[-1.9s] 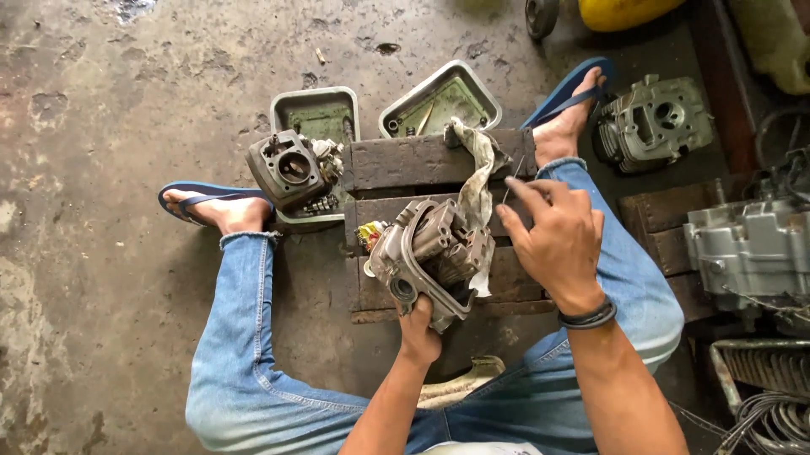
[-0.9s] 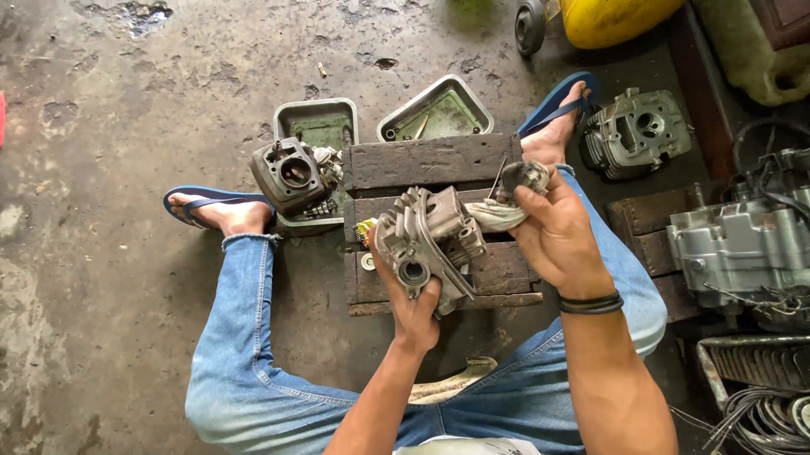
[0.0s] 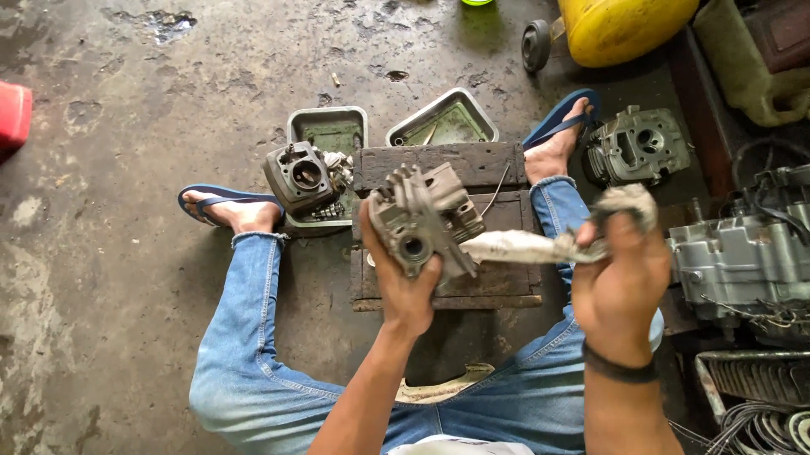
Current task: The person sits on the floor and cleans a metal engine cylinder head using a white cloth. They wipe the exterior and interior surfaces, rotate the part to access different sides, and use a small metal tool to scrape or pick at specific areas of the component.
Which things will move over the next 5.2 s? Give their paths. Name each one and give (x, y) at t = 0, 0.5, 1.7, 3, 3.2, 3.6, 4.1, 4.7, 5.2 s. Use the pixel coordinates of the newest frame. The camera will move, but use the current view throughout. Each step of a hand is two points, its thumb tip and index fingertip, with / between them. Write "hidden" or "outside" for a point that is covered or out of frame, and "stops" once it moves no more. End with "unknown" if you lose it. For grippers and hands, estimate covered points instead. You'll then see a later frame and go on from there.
finned metal cylinder head with studs: (424, 220) (453, 221) (470, 228) stops
white cloth: (570, 240) (488, 256) (518, 270) (521, 268) (520, 266) stops
left hand: (441, 259)/(368, 202) (470, 255)/(424, 213) (473, 270)/(464, 230) (476, 268)/(468, 228) (474, 269)/(467, 227) (468, 268)/(462, 226) (467, 269)/(463, 226) (473, 268)/(465, 228) (465, 267)/(462, 225)
right hand: (619, 220)/(619, 199) (475, 280)/(479, 261) (498, 299)/(487, 273) (502, 300)/(494, 277) (498, 294)/(491, 280) (508, 292)/(492, 259) (505, 288)/(492, 269) (500, 293)/(485, 268) (501, 288)/(486, 262)

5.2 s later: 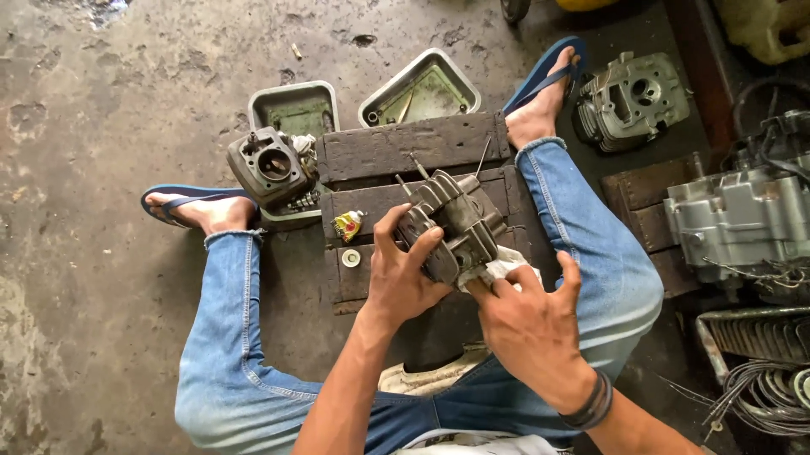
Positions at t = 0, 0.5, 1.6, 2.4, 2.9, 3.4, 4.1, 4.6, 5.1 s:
white cloth: (505, 265) (501, 274) (479, 281) (462, 276) (477, 278) (482, 281) stops
left hand: (451, 272)/(442, 231) (444, 270)/(434, 227) (441, 269)/(429, 220) stops
right hand: (490, 295)/(471, 268) (474, 296)/(456, 278) (467, 313)/(454, 276) (464, 306)/(443, 256) (470, 292)/(472, 295) (475, 298)/(479, 299) (476, 300)/(484, 301) (480, 304)/(484, 303) (480, 300)/(481, 297)

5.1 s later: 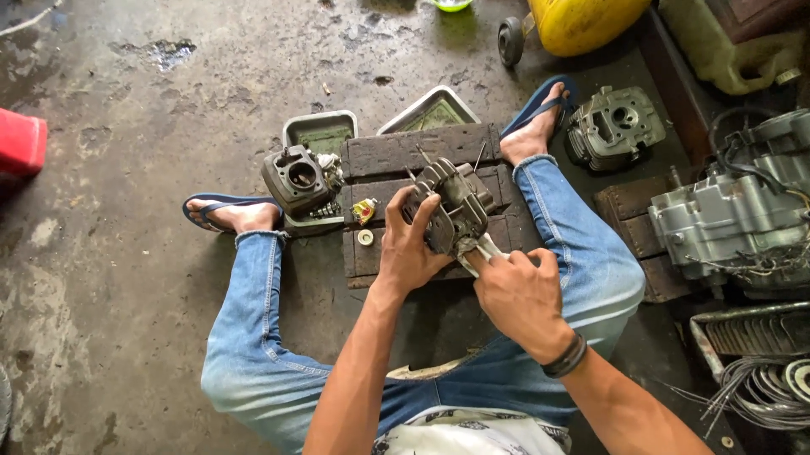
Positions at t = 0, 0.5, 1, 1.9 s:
right hand: (476, 268)/(478, 267) (474, 264)/(471, 259) stops

